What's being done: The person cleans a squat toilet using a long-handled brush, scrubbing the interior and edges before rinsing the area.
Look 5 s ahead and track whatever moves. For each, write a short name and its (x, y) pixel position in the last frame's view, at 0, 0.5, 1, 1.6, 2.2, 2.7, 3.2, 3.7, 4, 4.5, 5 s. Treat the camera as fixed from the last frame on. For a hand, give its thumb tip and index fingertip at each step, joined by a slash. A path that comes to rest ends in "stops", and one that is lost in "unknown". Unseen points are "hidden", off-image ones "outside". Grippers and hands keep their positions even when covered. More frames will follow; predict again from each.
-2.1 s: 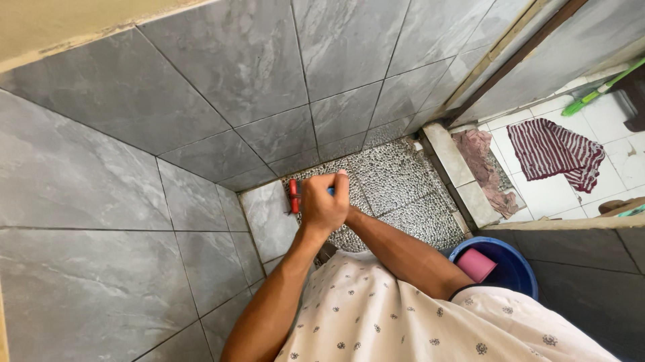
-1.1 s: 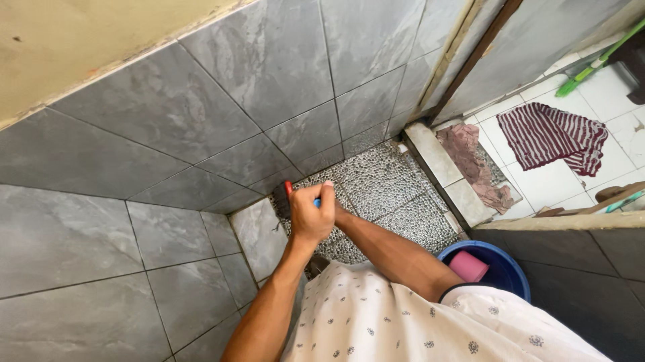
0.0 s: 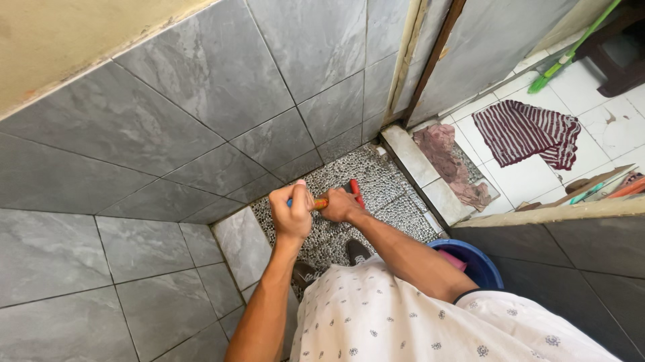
long-handled brush with red head and dark bristles: (355, 194) (320, 203) (360, 207) (299, 213) (259, 225) (303, 238) (271, 222) (311, 231) (269, 221) (327, 216) (286, 258)
left hand: (301, 181)/(305, 206) (329, 181)/(324, 206) (286, 192)/(293, 220) (300, 197)/(303, 220) (247, 215)/(254, 235) (226, 235)/(241, 257) (266, 214)/(271, 234) (239, 220)/(250, 244) (266, 208)/(268, 232) (254, 213)/(261, 239) (269, 189)/(268, 214)
right hand: (321, 211)/(319, 205) (308, 214)/(301, 209) (324, 222)/(322, 216) (299, 231)/(301, 223) (255, 263)/(247, 249) (282, 248)/(288, 244) (265, 251)/(260, 250) (277, 242)/(285, 238) (253, 250)/(251, 247) (296, 232)/(300, 226) (265, 238)/(270, 233)

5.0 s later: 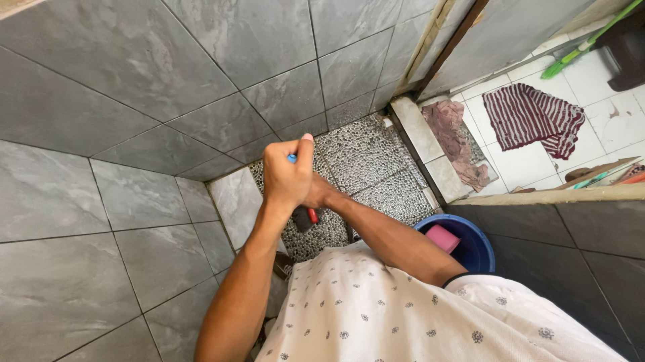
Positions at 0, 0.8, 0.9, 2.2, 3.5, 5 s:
long-handled brush with red head and dark bristles: (310, 214) (308, 212) (325, 203) (389, 139) (400, 187) (410, 182)
left hand: (308, 137)/(303, 165) (314, 122)/(308, 151) (315, 118)/(310, 146) (349, 121)/(346, 150) (441, 116)/(421, 139) (383, 145)/(357, 157)
right hand: (283, 194)/(287, 189) (280, 187)/(280, 177) (294, 184)/(300, 177) (336, 159)/(340, 158) (372, 160)/(373, 155) (374, 168)/(380, 170)

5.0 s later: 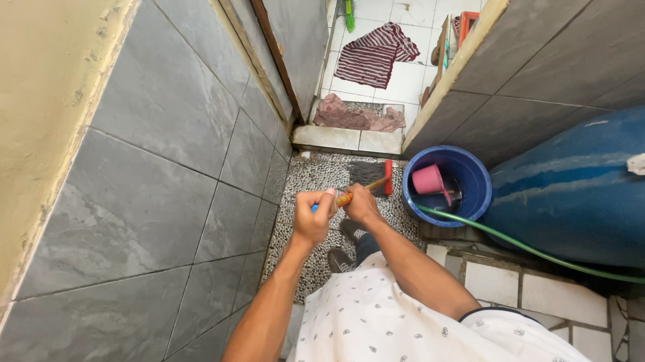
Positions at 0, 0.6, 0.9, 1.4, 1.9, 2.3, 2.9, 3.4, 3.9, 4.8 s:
long-handled brush with red head and dark bristles: (373, 184) (345, 147) (387, 155) (356, 127) (371, 139) (342, 130) (333, 133) (377, 153) (319, 138) (316, 136)
left hand: (332, 189)/(327, 214) (360, 161)/(354, 178) (340, 145)/(337, 172) (363, 132)/(356, 152) (337, 126)/(336, 151) (328, 126)/(325, 148) (356, 136)/(351, 153) (303, 134)/(303, 162) (342, 149)/(336, 167) (313, 149)/(312, 169)
right hand: (340, 200)/(345, 196) (332, 181)/(335, 179) (349, 176)/(350, 177) (334, 165)/(337, 160) (336, 169)/(337, 168) (320, 166)/(323, 165) (323, 170)/(324, 170) (336, 173)/(334, 173) (312, 173)/(314, 172) (301, 175)/(302, 172)

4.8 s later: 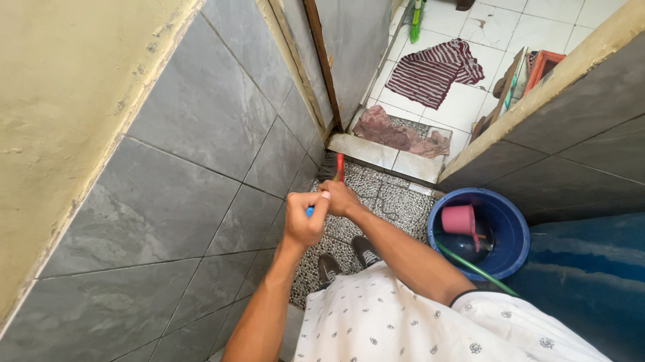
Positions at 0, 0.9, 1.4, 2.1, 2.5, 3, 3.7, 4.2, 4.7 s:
long-handled brush with red head and dark bristles: (338, 171) (307, 188) (308, 187) (305, 199) (315, 170) (308, 206) (352, 198) (323, 169) (323, 171)
left hand: (325, 193)/(321, 211) (311, 192)/(309, 210) (313, 192)/(309, 212) (317, 179)/(310, 202) (314, 194)/(310, 214) (320, 182)/(316, 202) (287, 159)/(287, 190) (318, 180)/(314, 199) (321, 182)/(317, 204)
right hand: (318, 201)/(320, 197) (292, 220)/(292, 214) (298, 217)/(297, 212) (296, 225)/(296, 218) (299, 202)/(308, 201) (304, 211)/(305, 207) (311, 204)/(310, 201) stops

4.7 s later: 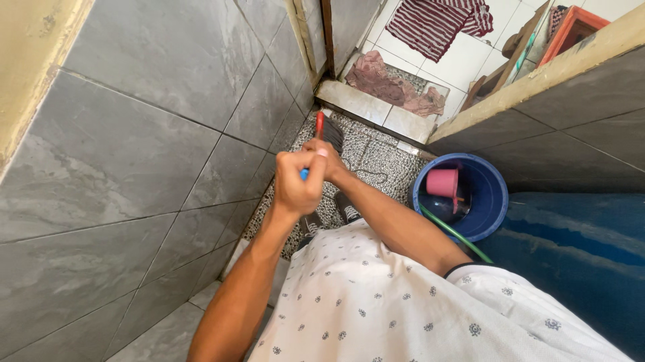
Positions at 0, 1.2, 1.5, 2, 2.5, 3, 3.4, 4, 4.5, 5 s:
long-handled brush with red head and dark bristles: (321, 131) (344, 125) (374, 153) (396, 105) (411, 113) (386, 103) (407, 118) (397, 127) (368, 116) (414, 168)
left hand: (323, 151)/(315, 174) (313, 128)/(306, 158) (306, 110)/(302, 144) (385, 128)/(362, 152) (388, 127)/(370, 153) (385, 133)/(369, 152) (366, 121)/(354, 151) (381, 125)/(369, 150) (413, 150)/(400, 164) (356, 104)/(341, 139)
right hand: (300, 162)/(304, 158) (310, 155)/(316, 149) (328, 160)/(326, 155) (357, 137)/(362, 133) (366, 127)/(374, 132) (354, 138)/(361, 135) (359, 135)/(365, 135) (357, 148)/(361, 146) (346, 146)/(348, 143) (360, 162)/(358, 157)

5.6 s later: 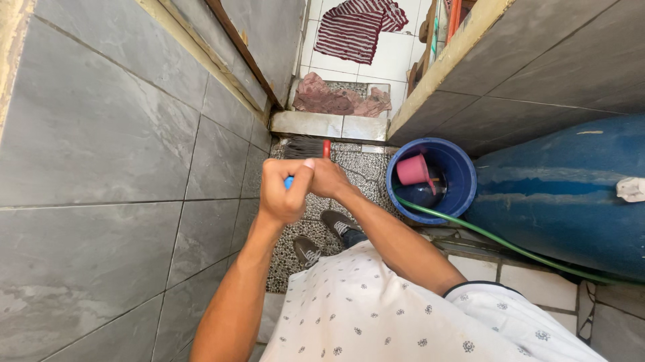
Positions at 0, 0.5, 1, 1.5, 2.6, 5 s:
long-handled brush with red head and dark bristles: (324, 151) (326, 159) (337, 167) (293, 158) (290, 133) outside
left hand: (310, 162)/(300, 185) (315, 166)/(316, 186) (287, 155)/(286, 188) (320, 173)/(317, 190) (285, 134)/(278, 101) outside
right hand: (299, 181)/(303, 177) (306, 186)/(308, 181) (303, 187)/(302, 185) (292, 182)/(291, 181) (276, 56)/(287, 94) unknown

